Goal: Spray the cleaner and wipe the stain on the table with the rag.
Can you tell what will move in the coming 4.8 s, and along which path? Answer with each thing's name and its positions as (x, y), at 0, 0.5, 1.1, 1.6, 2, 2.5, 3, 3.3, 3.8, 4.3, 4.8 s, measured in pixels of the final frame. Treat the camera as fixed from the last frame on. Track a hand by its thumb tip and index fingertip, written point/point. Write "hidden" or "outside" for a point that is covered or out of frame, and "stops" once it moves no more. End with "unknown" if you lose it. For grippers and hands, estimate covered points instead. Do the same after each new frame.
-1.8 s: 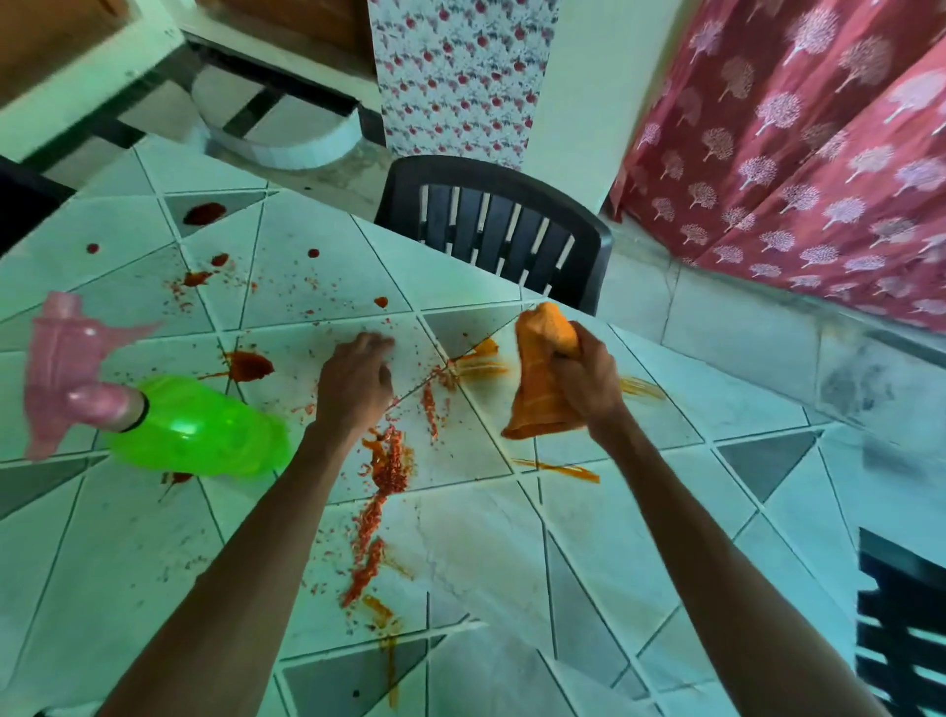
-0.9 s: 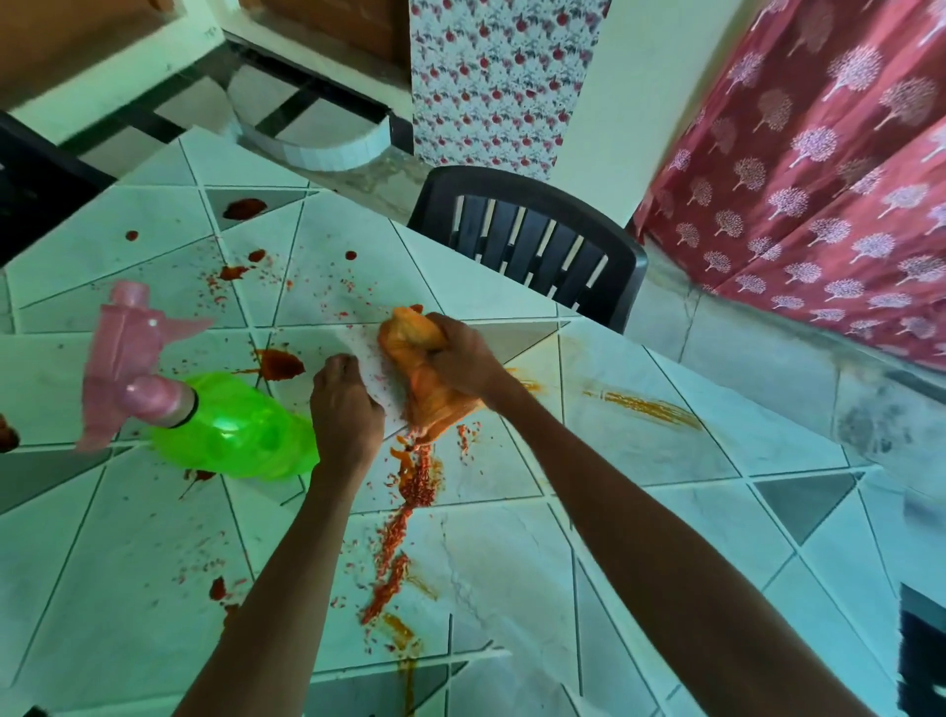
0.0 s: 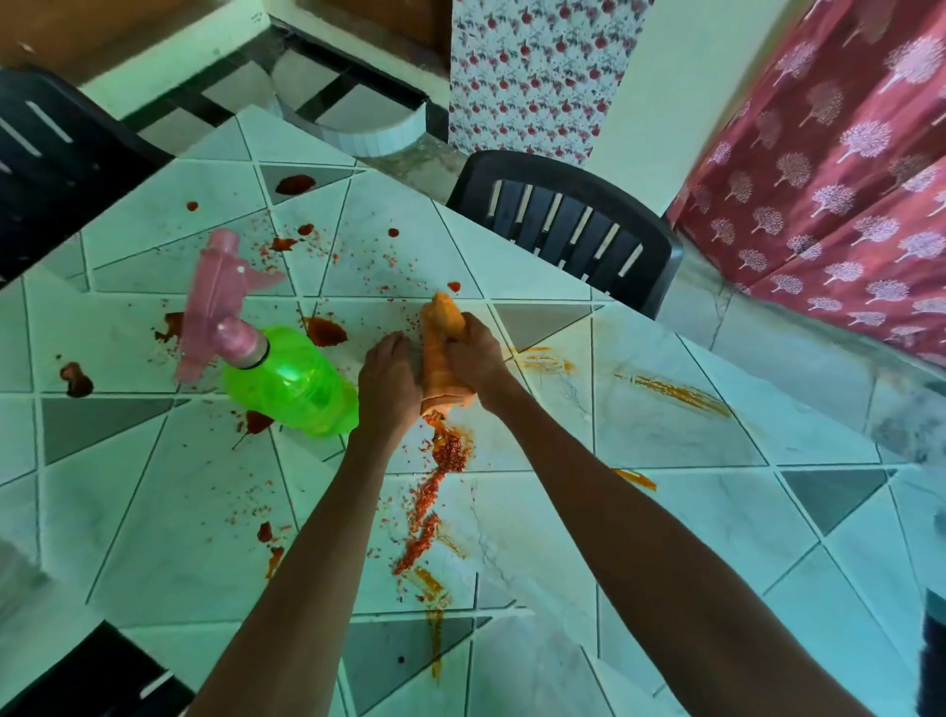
orange rag: (442, 355) (563, 362) (449, 311) (500, 444) (459, 408) (522, 597) (364, 516) (431, 623) (434, 700) (369, 620) (280, 624)
left hand: (410, 372)/(402, 343) (406, 380)/(403, 336) (400, 370)/(400, 332) (401, 413)/(407, 367) (410, 434)/(408, 388) (325, 529)/(343, 491) (270, 530)/(283, 490) (263, 532)/(259, 493) (245, 551)/(253, 497) (239, 546)/(255, 494) (164, 509)/(192, 481)
right hand: (453, 344)/(449, 319) (580, 343)/(587, 331) (460, 292)/(452, 266) (507, 431)/(519, 405) (473, 390)/(478, 370) (531, 587)/(536, 546) (376, 499)/(392, 475) (440, 598)/(449, 569) (446, 681)/(465, 658) (382, 611)/(408, 591) (297, 608)/(315, 603)

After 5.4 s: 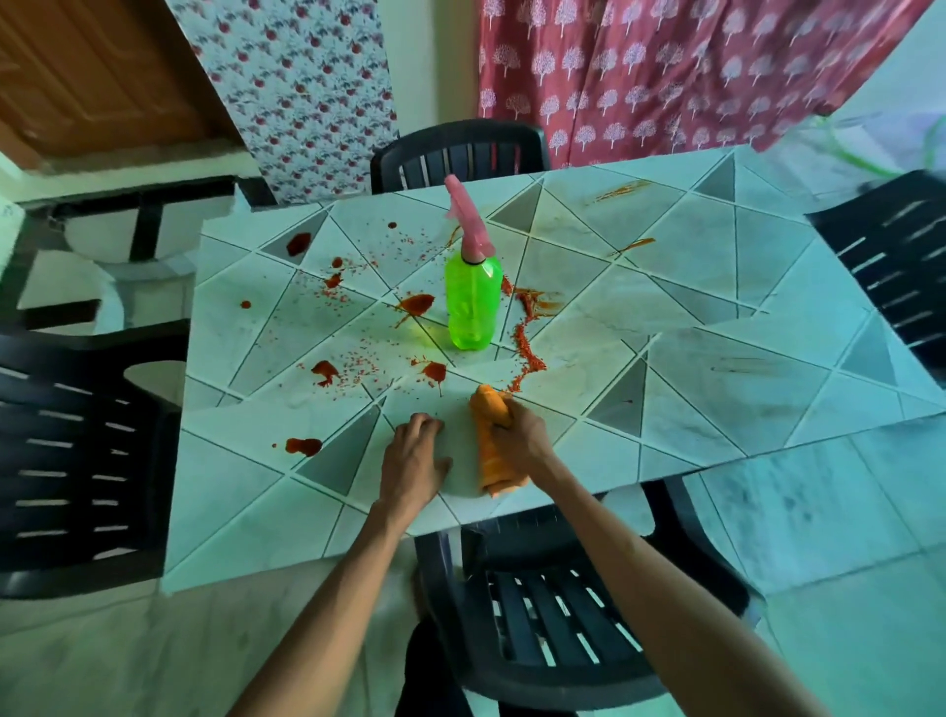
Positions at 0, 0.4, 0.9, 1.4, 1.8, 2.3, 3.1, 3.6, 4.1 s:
orange rag: (494, 441) (525, 408) (526, 394) (622, 402) (670, 424) (687, 425) (577, 380) (443, 391) (508, 394)
green spray bottle with pink trigger: (473, 279) (473, 279) (485, 275) (601, 267) (732, 272) (745, 280) stops
left hand: (448, 461)/(438, 425) (453, 335)/(415, 288) (503, 293)/(479, 242) (626, 284)/(616, 226) (762, 291)/(750, 242) (766, 305)/(754, 245) (444, 366)/(434, 332) (405, 415)/(389, 348) (400, 423)/(388, 348)
right hand: (493, 428)/(490, 404) (530, 386)/(536, 380) (532, 367)/(535, 367) (633, 373)/(633, 379) (679, 395)/(674, 403) (699, 398)/(694, 404) (575, 361)/(580, 358) (438, 385)/(440, 355) (512, 379)/(513, 362)

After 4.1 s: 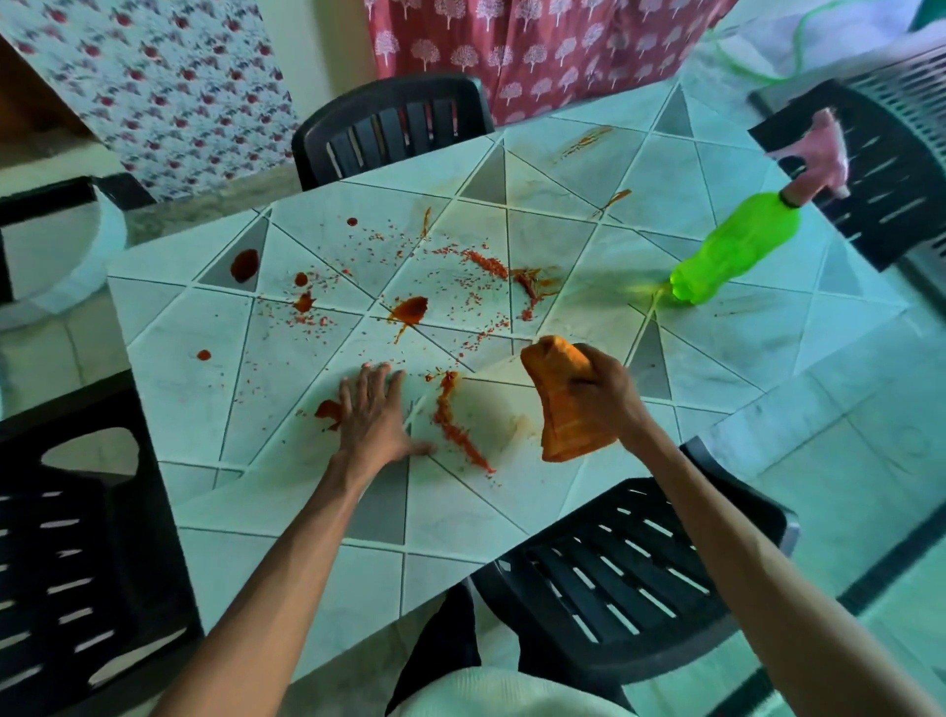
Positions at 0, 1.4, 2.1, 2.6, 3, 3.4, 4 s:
orange rag: (563, 399) (675, 363) (549, 433) (509, 458) (487, 437) (568, 430) (472, 446)
right hand: (568, 384)/(556, 362) (665, 336)/(672, 334) (548, 406)/(546, 387) (519, 443)/(513, 421) (508, 437)/(495, 398) (590, 428)/(577, 392) (488, 443)/(482, 416)

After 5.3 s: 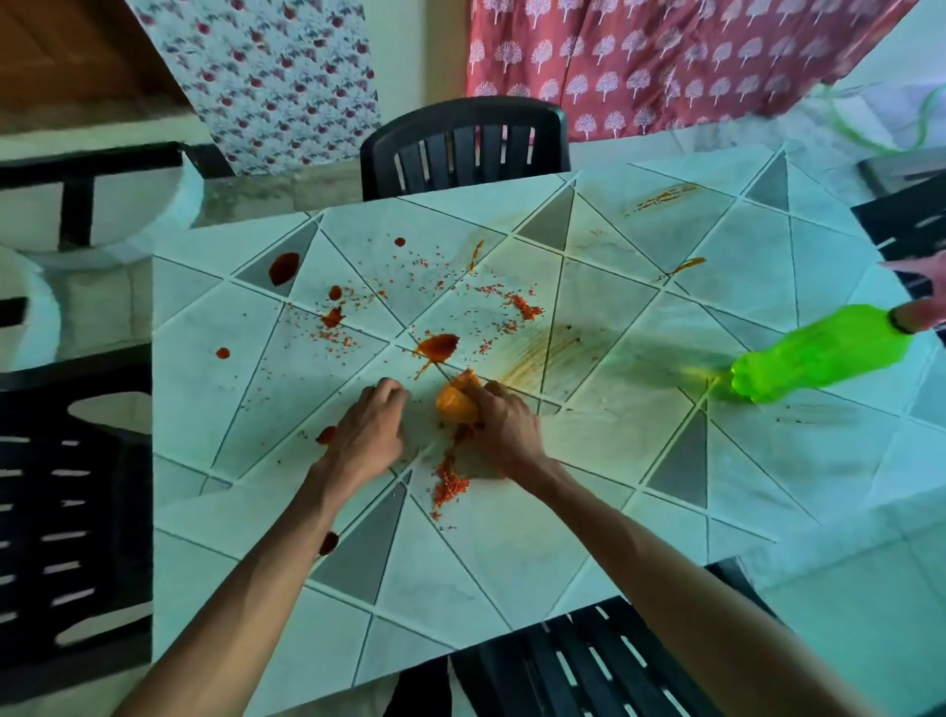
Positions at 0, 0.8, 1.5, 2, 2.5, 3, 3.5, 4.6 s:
orange rag: (464, 404) (579, 325) (450, 358) (438, 414) (560, 292) (466, 386) (579, 381) (487, 388)
left hand: (391, 429)/(407, 392) (403, 405)/(386, 363) (364, 395)/(377, 353) (347, 391)/(373, 354) (362, 390)/(377, 355) (366, 390)/(381, 353) (385, 383)/(378, 359) (385, 384)/(379, 361)
right hand: (465, 424)/(462, 378) (575, 302)/(578, 292) (449, 364)/(437, 331) (434, 412)/(436, 381) (560, 282)/(556, 258) (463, 385)/(455, 355) (562, 354)/(578, 328) (464, 352)/(476, 338)

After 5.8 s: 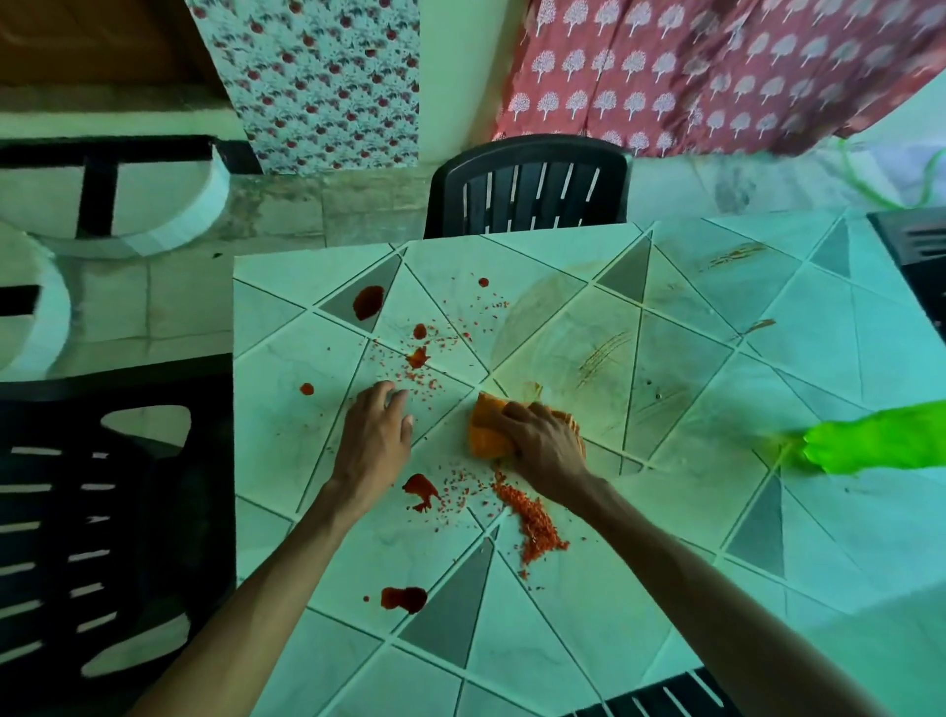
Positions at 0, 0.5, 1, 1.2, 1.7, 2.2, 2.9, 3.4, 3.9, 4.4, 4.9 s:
orange rag: (506, 429) (550, 403) (483, 262) (457, 300) (477, 462) (477, 310) (376, 346) (454, 462) (383, 324) (350, 421) (421, 430)
left hand: (406, 419)/(400, 397) (399, 421)/(395, 395) (395, 403)/(384, 368) (395, 407)/(384, 372) (391, 421)/(381, 390) (377, 415)/(355, 371) (340, 442)/(264, 381) (355, 457)/(268, 389) (336, 471)/(257, 402) (333, 494)/(253, 431) (333, 528)/(249, 463)
right hand: (497, 454)/(485, 415) (538, 379)/(531, 350) (474, 264)/(471, 236) (458, 304)/(449, 282) (480, 479)/(455, 445) (457, 292)/(460, 256) (391, 351)/(348, 336) (471, 478)/(423, 459) (358, 301)/(339, 276) (352, 411)/(322, 405) (411, 406)/(369, 399)

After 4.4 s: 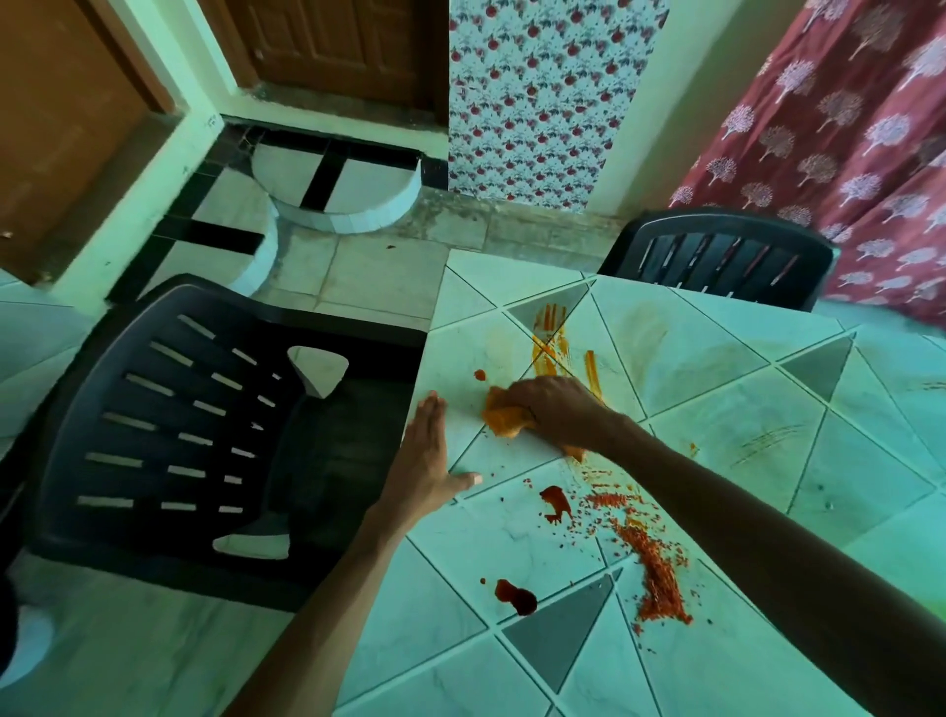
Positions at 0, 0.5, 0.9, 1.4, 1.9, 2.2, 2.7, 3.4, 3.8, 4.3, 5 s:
orange rag: (516, 414) (585, 445) (468, 380) (547, 489) (562, 500) (512, 516) (617, 570) (705, 489) (655, 492) (623, 579) (601, 542)
left hand: (482, 474)/(436, 394) (477, 503)/(427, 419) (473, 519)/(421, 438) (478, 526)/(427, 443) (452, 539)/(428, 479) (447, 600)/(414, 534) (479, 627)/(435, 556) (501, 561)/(470, 496) (530, 539)/(502, 473) (529, 549)/(501, 477) (472, 524)/(484, 491)
right hand: (522, 406)/(496, 392) (582, 419)/(546, 400) (475, 376)/(438, 371) (564, 476)/(527, 478) (583, 488)/(536, 480) (506, 515)/(471, 513) (611, 573)/(583, 561) (720, 484)/(697, 458) (655, 516)/(649, 458) (620, 602)/(602, 546) (582, 581)/(558, 529)

